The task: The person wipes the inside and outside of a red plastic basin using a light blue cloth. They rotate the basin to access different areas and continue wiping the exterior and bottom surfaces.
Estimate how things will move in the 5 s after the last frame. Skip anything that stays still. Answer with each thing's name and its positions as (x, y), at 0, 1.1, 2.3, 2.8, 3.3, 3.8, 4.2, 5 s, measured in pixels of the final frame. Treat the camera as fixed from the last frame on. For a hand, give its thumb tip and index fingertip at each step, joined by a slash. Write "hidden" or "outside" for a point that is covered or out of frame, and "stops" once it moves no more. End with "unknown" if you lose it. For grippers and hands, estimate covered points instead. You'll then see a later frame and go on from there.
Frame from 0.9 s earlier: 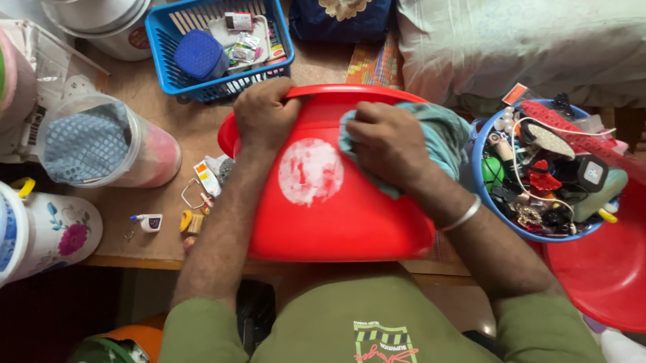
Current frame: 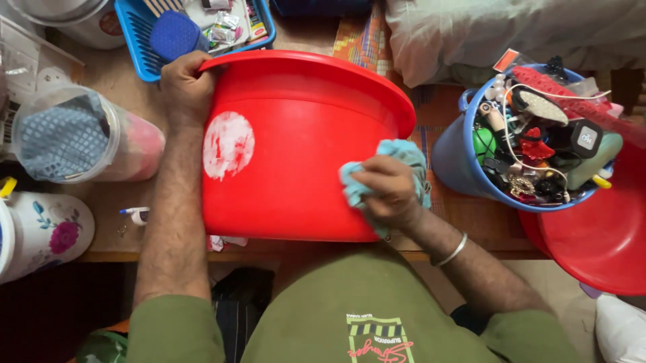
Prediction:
red plastic basin: (301, 149) (267, 188) (340, 161) (329, 141) (321, 148) (327, 158) (344, 153) (340, 171)
light blue cloth: (394, 176) (376, 195) (422, 185) (432, 201) (429, 192) (423, 216) (410, 214) (418, 177)
left hand: (215, 59)/(218, 61) (305, 106)/(269, 87) (318, 78)/(304, 83) (250, 49)/(247, 51) (223, 71)/(211, 77) (279, 174)/(264, 115) (312, 65)/(300, 54) (330, 110)/(314, 90)
right hand: (362, 188)/(354, 175) (364, 178)/(362, 171) (367, 135)/(367, 123) (426, 130)/(421, 125) (431, 131)/(425, 129) (430, 193)/(436, 175) (422, 189)/(432, 177) (404, 116)/(403, 109)

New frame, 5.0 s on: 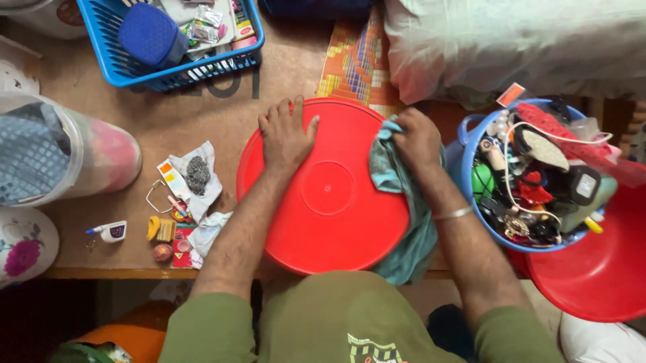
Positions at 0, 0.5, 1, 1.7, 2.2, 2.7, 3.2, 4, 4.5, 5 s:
red plastic basin: (325, 187) (321, 188) (320, 182) (322, 181) (321, 190) (322, 183) (323, 186) (337, 162) (335, 157) (310, 160)
light blue cloth: (406, 197) (392, 176) (377, 155) (398, 162) (388, 165) (373, 147) (410, 186) (390, 235) (323, 234) (337, 171)
left hand: (316, 120)/(297, 97) (313, 123)/(294, 100) (313, 125)/(294, 101) (315, 127)/(296, 100) (313, 128)/(293, 104) (315, 129)/(295, 103) (317, 122)/(296, 99) (238, 166)/(242, 154) (236, 172)/(242, 154) (247, 160)/(239, 148)
right hand: (395, 131)/(394, 123) (384, 128)/(386, 120) (361, 113)/(365, 105) (390, 132)/(391, 127) (379, 130)/(381, 123) (358, 112)/(358, 105) (410, 160)/(415, 158) (334, 255)/(327, 251) (257, 197)/(257, 188) (316, 63)/(324, 55)

